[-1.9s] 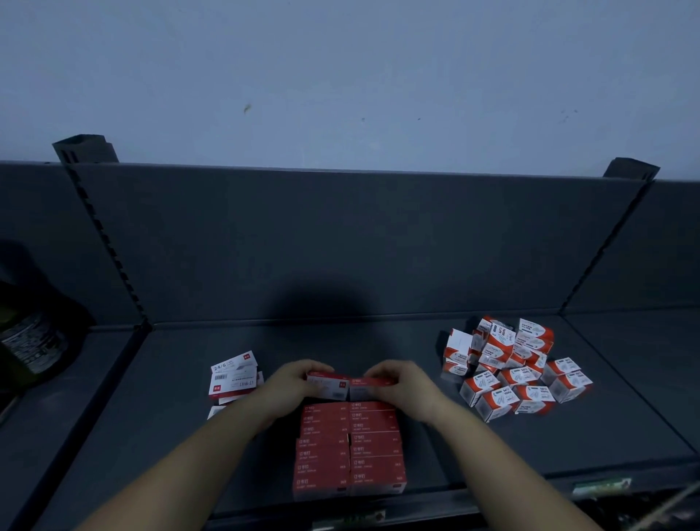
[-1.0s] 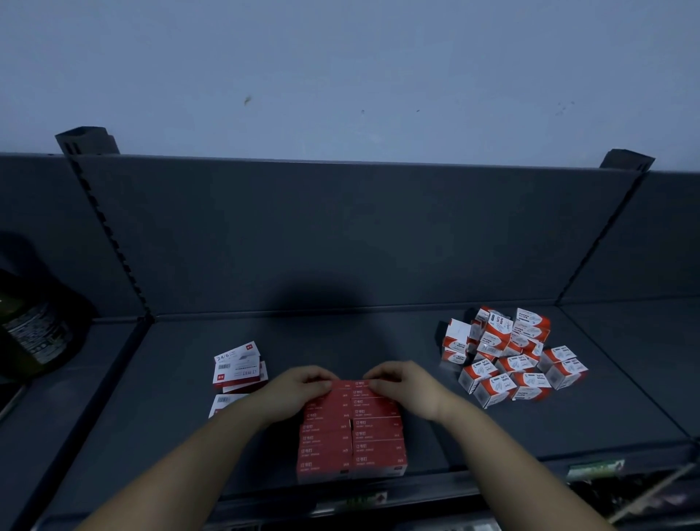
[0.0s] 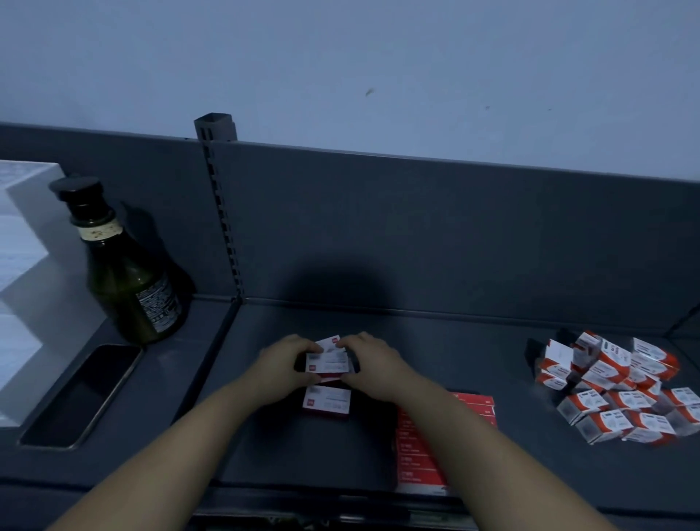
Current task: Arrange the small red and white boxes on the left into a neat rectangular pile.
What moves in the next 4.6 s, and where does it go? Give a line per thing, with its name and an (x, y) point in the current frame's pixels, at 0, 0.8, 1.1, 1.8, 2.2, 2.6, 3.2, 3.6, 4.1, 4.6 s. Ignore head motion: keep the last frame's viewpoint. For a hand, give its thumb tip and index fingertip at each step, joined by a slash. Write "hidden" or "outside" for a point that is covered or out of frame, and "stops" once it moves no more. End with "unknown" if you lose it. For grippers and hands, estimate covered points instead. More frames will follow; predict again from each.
small red and white box: (327, 362) (373, 310) (360, 332) (290, 330) (313, 327) (371, 322) (436, 328) (453, 330) (449, 333) (447, 332)
small red and white box: (337, 376) (337, 376) (337, 376) (337, 367) (368, 334) (422, 312) (460, 340) (481, 331) (491, 339) (480, 326)
left hand: (319, 378)/(320, 350) (378, 337)/(368, 305) (357, 330)/(360, 313) (291, 338)/(295, 319) (316, 341)/(315, 315) (367, 336)/(366, 311) (416, 336)/(414, 313) (427, 336)/(424, 312) (423, 340)/(419, 315) (424, 338)/(418, 315)
right hand: (340, 374)/(337, 342) (381, 319)/(388, 296) (368, 327)/(370, 306) (336, 377)/(326, 352) (360, 350)/(364, 325) (415, 326)/(420, 295) (461, 350)/(460, 315) (483, 337)/(474, 309) (485, 316)/(476, 313) (484, 309)/(477, 309)

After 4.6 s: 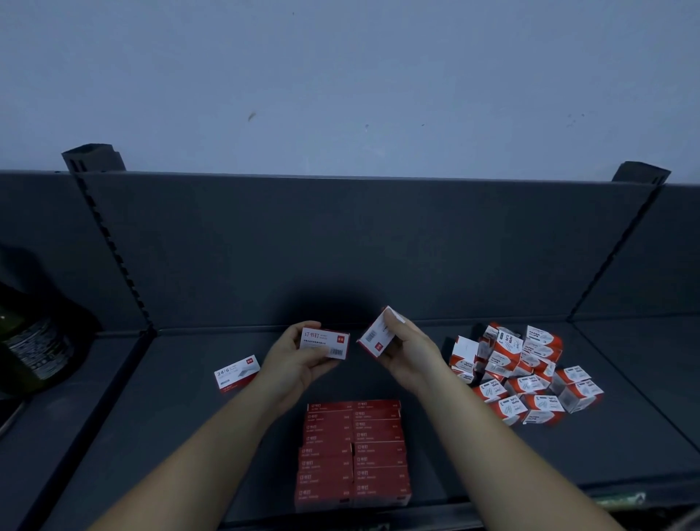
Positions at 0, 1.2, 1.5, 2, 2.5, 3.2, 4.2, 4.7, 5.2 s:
small red and white box: (325, 343) (328, 337) (333, 350) (333, 369) (335, 390) (335, 397) stops
small red and white box: (381, 332) (374, 338) (379, 352) (378, 369) (376, 392) stops
small red and white box: (237, 373) (237, 373) (237, 373) (237, 373) (237, 373) (237, 373) (239, 371) (245, 368) (242, 335)
left hand: (327, 350)/(323, 328) (326, 337)/(321, 328) (331, 349)/(326, 339) (333, 372)/(334, 353) (333, 391)/(333, 383) (323, 394)/(331, 395) (224, 390)/(222, 357) (230, 384)/(234, 359) (232, 356)/(230, 329)
right hand: (383, 315)/(379, 316) (375, 343)/(370, 323) (383, 352)/(372, 337) (380, 369)/(372, 351) (376, 390)/(370, 388) (373, 392)/(363, 396) (288, 367)/(282, 353) (270, 372)/(272, 345) (232, 409)/(252, 384)

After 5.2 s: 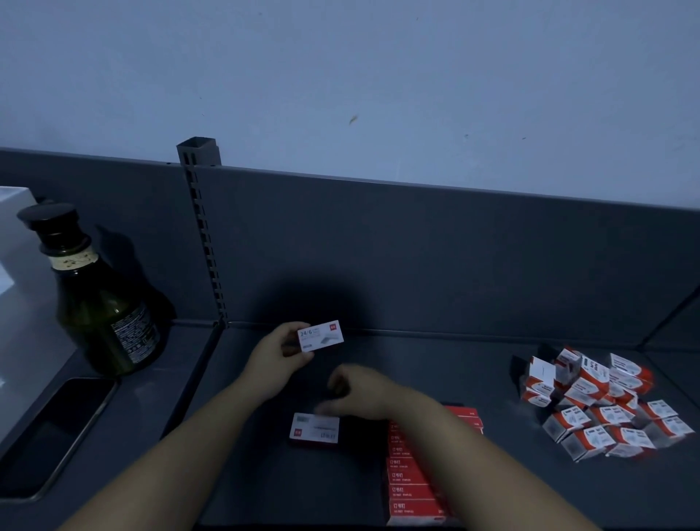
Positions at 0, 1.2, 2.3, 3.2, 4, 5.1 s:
small red and white box: (320, 336) (384, 354) (399, 347) (392, 339) (396, 355) (402, 345)
small red and white box: (315, 429) (436, 362) (475, 365) (474, 363) (482, 368) (478, 370)
left hand: (310, 356)/(311, 329) (370, 373)/(371, 340) (382, 355)/(383, 327) (385, 329)/(391, 325) (406, 374)/(393, 343) (393, 340)/(400, 329)
right hand: (315, 411)/(328, 386) (425, 371)/(416, 343) (463, 355)/(454, 343) (465, 352)/(460, 339) (468, 355)/(461, 340) (462, 357)/(458, 337)

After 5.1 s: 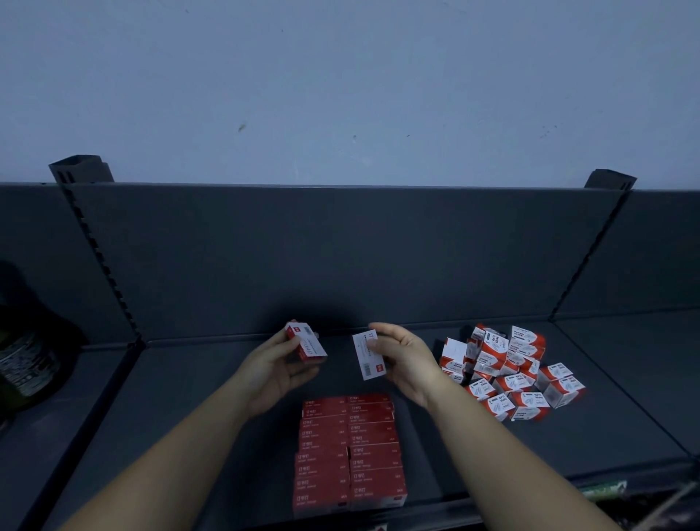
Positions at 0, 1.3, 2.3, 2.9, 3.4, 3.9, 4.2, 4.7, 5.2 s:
small red and white box: (306, 342) (323, 349) (322, 359) (328, 389) (330, 394) hidden hidden hidden hidden
small red and white box: (370, 355) (373, 357) (372, 365) (365, 388) (366, 392) hidden hidden hidden hidden
left hand: (301, 338)/(311, 326) (312, 362)/(322, 341) (313, 362)/(323, 347) (315, 392)/(326, 385) (317, 389)/(333, 393) (315, 382)/(329, 378) (295, 374)/(300, 363) (302, 383)/(324, 384) (304, 390)/(307, 383)
right hand: (368, 346)/(366, 328) (363, 350)/(361, 339) (360, 361)/(359, 348) (357, 386)/(349, 380) (368, 391)/(355, 390) (357, 382)/(351, 376) (378, 374)/(374, 361) (387, 394)/(386, 372) (379, 397)/(383, 375)

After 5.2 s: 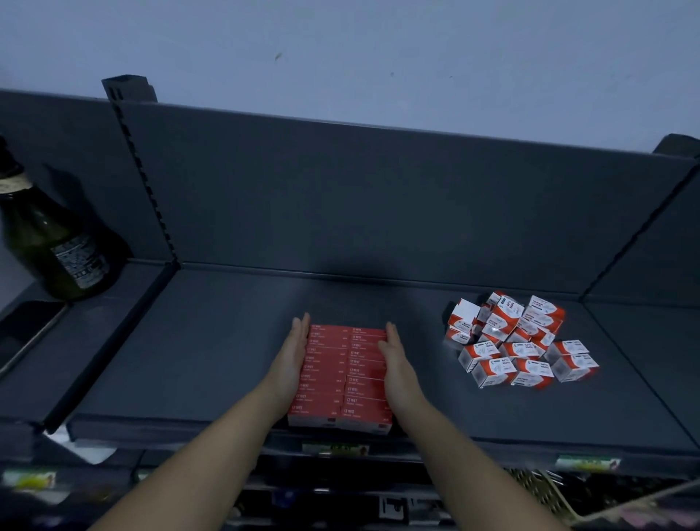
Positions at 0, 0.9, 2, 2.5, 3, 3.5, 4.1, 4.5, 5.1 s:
left hand: (308, 315)/(315, 314) (302, 317)/(313, 310) (304, 331)/(337, 344) (317, 310)/(329, 325) (330, 312)/(337, 340) (307, 298)/(334, 311) (304, 300)/(332, 309) (290, 323)/(302, 312) (284, 327)/(317, 329)
right hand: (380, 338)/(389, 321) (378, 340)/(385, 323) (379, 342)/(388, 328) (371, 340)/(379, 321) (360, 339)/(362, 330) (374, 323)/(382, 314) (380, 319)/(383, 315) (393, 336)/(373, 342) (391, 341)/(368, 344)

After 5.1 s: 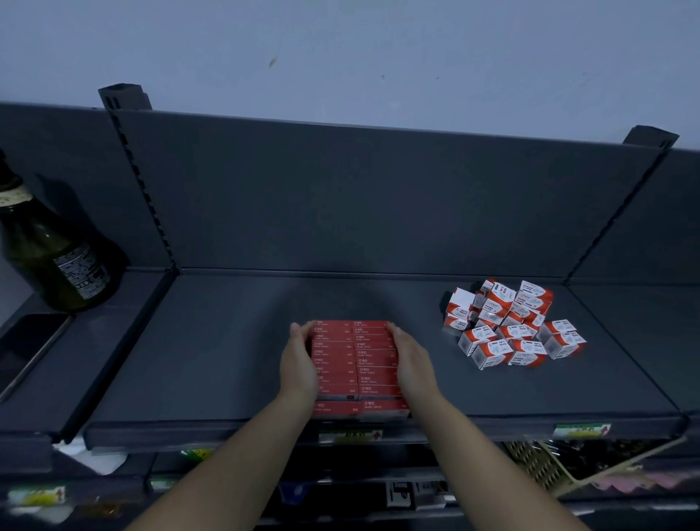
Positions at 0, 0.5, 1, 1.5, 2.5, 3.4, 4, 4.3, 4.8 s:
left hand: (294, 323)/(324, 324) (320, 327)/(326, 323) (318, 335)/(322, 320) (359, 408)/(337, 334) (337, 352)/(316, 315) (299, 314)/(302, 308) (311, 315)/(330, 318) (312, 313)/(332, 322) (312, 314)/(341, 326)
right hand: (396, 330)/(375, 335) (387, 332)/(380, 324) (346, 436)/(343, 366) (346, 411)/(340, 353) (366, 358)/(375, 314) (399, 319)/(396, 311) (387, 311)/(380, 314) stops

